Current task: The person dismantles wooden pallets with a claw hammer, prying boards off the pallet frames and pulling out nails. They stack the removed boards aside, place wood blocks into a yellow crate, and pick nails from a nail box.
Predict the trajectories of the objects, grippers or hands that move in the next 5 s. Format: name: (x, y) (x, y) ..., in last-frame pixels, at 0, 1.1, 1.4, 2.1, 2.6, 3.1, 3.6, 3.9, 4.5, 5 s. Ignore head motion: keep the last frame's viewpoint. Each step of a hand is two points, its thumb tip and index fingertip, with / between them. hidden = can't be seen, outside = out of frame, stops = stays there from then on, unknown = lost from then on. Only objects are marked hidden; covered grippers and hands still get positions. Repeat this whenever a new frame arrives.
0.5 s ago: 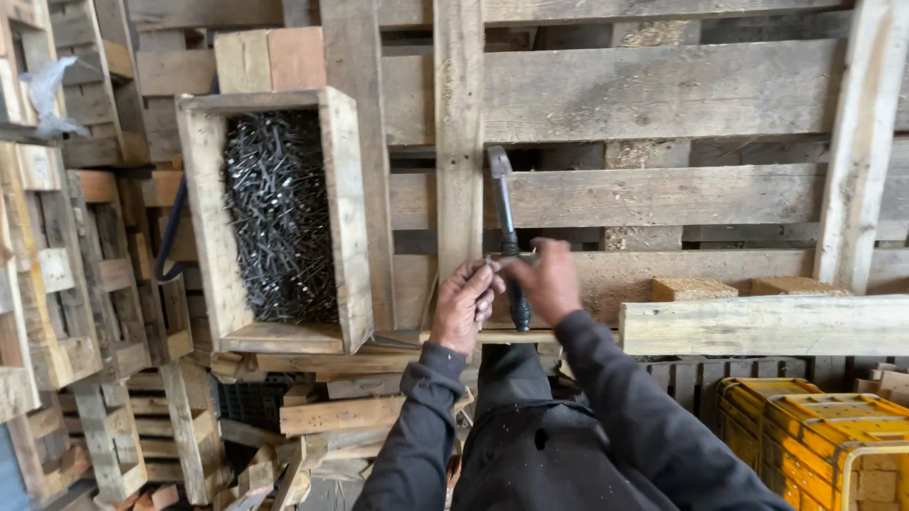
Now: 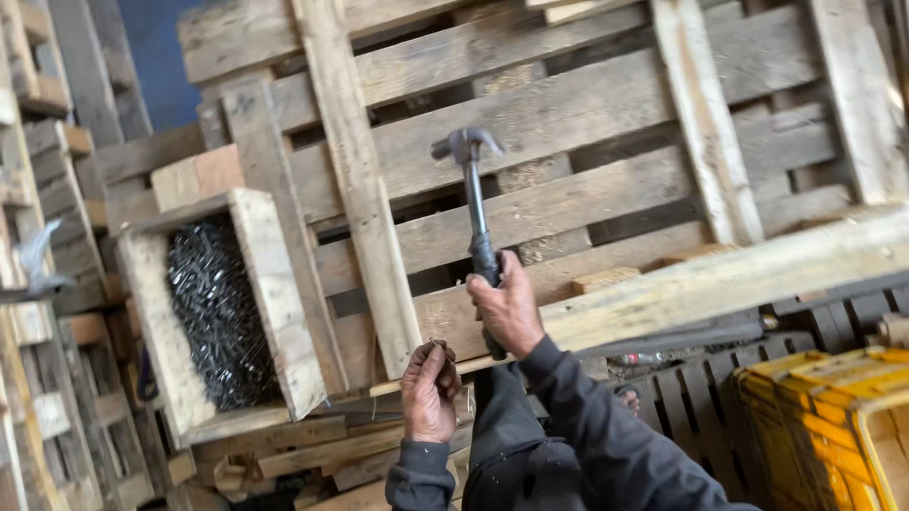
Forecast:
claw hammer with black grip: (479, 227) (858, 373) (836, 354) outside outside outside outside outside outside (887, 340)
handful of nails: (442, 358) (832, 254) (834, 258) (861, 264) (858, 249) (837, 227) (840, 226) (833, 221) (819, 231) (835, 258)
left hand: (438, 349)/(440, 345) (856, 259)/(849, 250) (857, 269)/(855, 260) (876, 278)/(888, 271) (860, 257)/(871, 244) (846, 226)/(836, 229) (860, 223)/(845, 226) (854, 215)/(840, 223) (822, 205)/(822, 221) (837, 234)/(849, 227)
right hand: (471, 280)/(483, 270) (840, 418)/(836, 412) (813, 398)/(808, 406) outside/(888, 415) outside outside outside outside (878, 414)/(851, 422) (879, 391)/(853, 404)

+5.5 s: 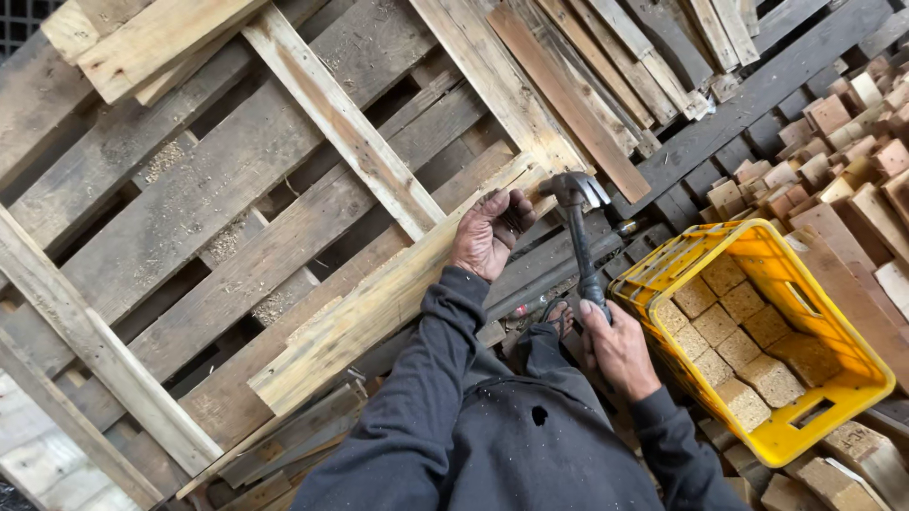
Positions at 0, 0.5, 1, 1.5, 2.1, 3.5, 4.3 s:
claw hammer with black grip: (582, 253) (582, 263) (595, 250) (611, 206) (826, 176) (590, 251) (691, 239)
handful of nails: (506, 216) (486, 174) (502, 176) (479, 179) (474, 180) (477, 202) (491, 202)
left hand: (497, 195)/(509, 196) (510, 166)/(505, 168) (527, 172)/(518, 166) (501, 170)/(497, 166) (476, 169)/(472, 177) (500, 198)/(496, 195) (502, 191)/(500, 177)
right hand: (585, 307)/(583, 323) (581, 320)/(583, 330) (591, 314)/(592, 322) (607, 288)/(606, 291) (839, 188)/(785, 204) (581, 307)/(585, 313) (661, 328)/(644, 311)

